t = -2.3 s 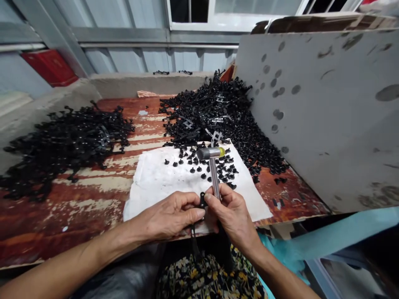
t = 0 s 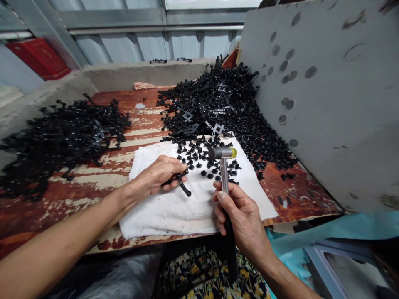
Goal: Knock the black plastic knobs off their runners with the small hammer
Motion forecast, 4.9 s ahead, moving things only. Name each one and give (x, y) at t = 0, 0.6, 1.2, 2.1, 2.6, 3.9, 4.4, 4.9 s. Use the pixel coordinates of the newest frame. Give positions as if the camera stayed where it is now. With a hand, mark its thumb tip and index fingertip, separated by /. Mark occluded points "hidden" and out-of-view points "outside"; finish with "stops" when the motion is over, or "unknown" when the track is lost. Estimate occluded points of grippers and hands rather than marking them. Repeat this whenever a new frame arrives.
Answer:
small hammer with yellow tip: (225, 184) (224, 183) (219, 181) (208, 155) (203, 160) (232, 183) stops
black plastic runner: (180, 180) (181, 181) (181, 182) (180, 181) (180, 182) (186, 170) stops
left hand: (187, 166)/(184, 174) (187, 167)/(186, 175) (188, 168)/(185, 175) (187, 168)/(183, 176) (187, 169)/(183, 179) (195, 168)/(190, 171) stops
right hand: (218, 190)/(213, 187) (216, 188)/(212, 186) (221, 188)/(212, 176) (229, 181)/(207, 156) (226, 181)/(205, 159) (227, 187)/(227, 183) stops

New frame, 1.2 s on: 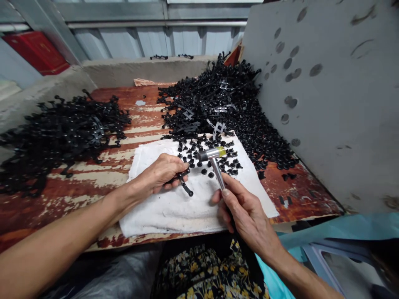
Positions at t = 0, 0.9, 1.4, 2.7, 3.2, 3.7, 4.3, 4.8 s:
small hammer with yellow tip: (220, 180) (209, 153) (204, 159) (234, 182) stops
black plastic runner: (181, 180) (181, 180) (180, 180) (187, 168) stops
left hand: (189, 166)/(186, 174) (188, 166)/(184, 175) (187, 167)/(183, 178) (195, 166)/(191, 170) (195, 167)/(191, 169) (194, 167)/(193, 169) (195, 165)/(192, 168) (198, 167)/(192, 168)
right hand: (222, 187)/(213, 175) (231, 180)/(209, 155) (227, 180)/(207, 157) (229, 186)/(228, 182) (232, 187)/(229, 184) stops

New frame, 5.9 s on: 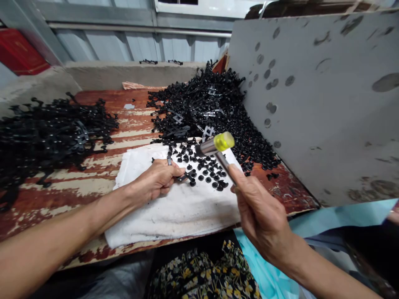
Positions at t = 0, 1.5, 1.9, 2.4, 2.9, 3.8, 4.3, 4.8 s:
small hammer with yellow tip: (223, 162) (238, 177) (237, 177) (223, 175) (230, 168) (215, 176) (224, 190) (231, 189)
black plastic runner: (178, 173) (194, 195) (193, 195) (191, 194) (191, 194) (190, 193) (202, 214) (207, 202)
left hand: (184, 169)/(179, 169) (207, 183)/(193, 195) (203, 184)/(192, 195) (200, 183)/(189, 193) (200, 184)/(189, 194) (198, 183)/(188, 193) (209, 208)/(197, 213) (210, 194)/(199, 205)
right hand: (238, 195)/(222, 165) (241, 185)/(235, 169) (241, 185)/(235, 169) (240, 197)/(224, 174) (245, 198)/(230, 170) (242, 201)/(222, 176) (220, 202)/(223, 209) (226, 200)/(224, 206)

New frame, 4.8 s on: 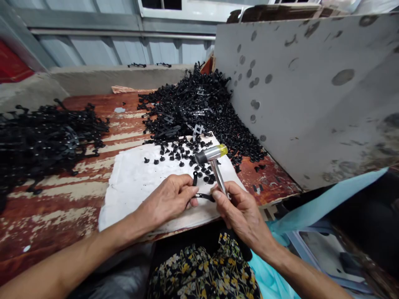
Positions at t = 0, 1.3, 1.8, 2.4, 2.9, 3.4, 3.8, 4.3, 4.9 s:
small hammer with yellow tip: (220, 180) (232, 177) (232, 177) (232, 177) (231, 177) (231, 177) (231, 177) (231, 177) (222, 173)
black plastic runner: (198, 194) (195, 185) stops
left hand: (200, 186)/(191, 197) (204, 181)/(195, 189) (201, 179)/(192, 189) (202, 180)/(192, 189) (201, 179)/(191, 189) (205, 181)/(193, 189) (204, 180)/(192, 187) (201, 179)/(190, 189) (197, 178)/(188, 188)
right hand: (215, 190)/(215, 196) (227, 181)/(226, 190) (226, 181)/(227, 190) (226, 182)/(227, 191) (226, 182)/(225, 189) (226, 183)/(226, 190) (225, 183)/(225, 190) (225, 183)/(225, 191) (235, 187)/(222, 169)

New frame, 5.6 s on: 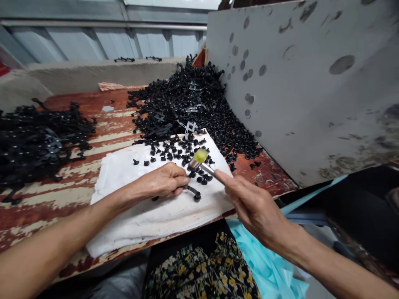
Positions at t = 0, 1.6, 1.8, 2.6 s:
small hammer with yellow tip: (209, 170) hidden hidden (253, 217)
black plastic runner: hidden (155, 116) (155, 111) (215, 204)
left hand: (194, 182)/(178, 192) (147, 119)/(147, 117) (155, 110)/(152, 111) (216, 213)/(208, 223)

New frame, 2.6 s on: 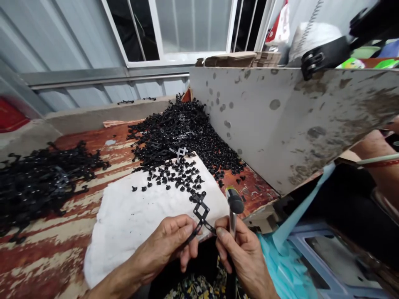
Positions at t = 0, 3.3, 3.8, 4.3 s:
small hammer with yellow tip: (233, 226) hidden hidden (129, 211)
black plastic runner: (201, 218) hidden hidden (119, 216)
right hand: (220, 223)/(217, 229) (218, 179)/(223, 159) (202, 157)/(208, 143) (206, 150)/(208, 146)

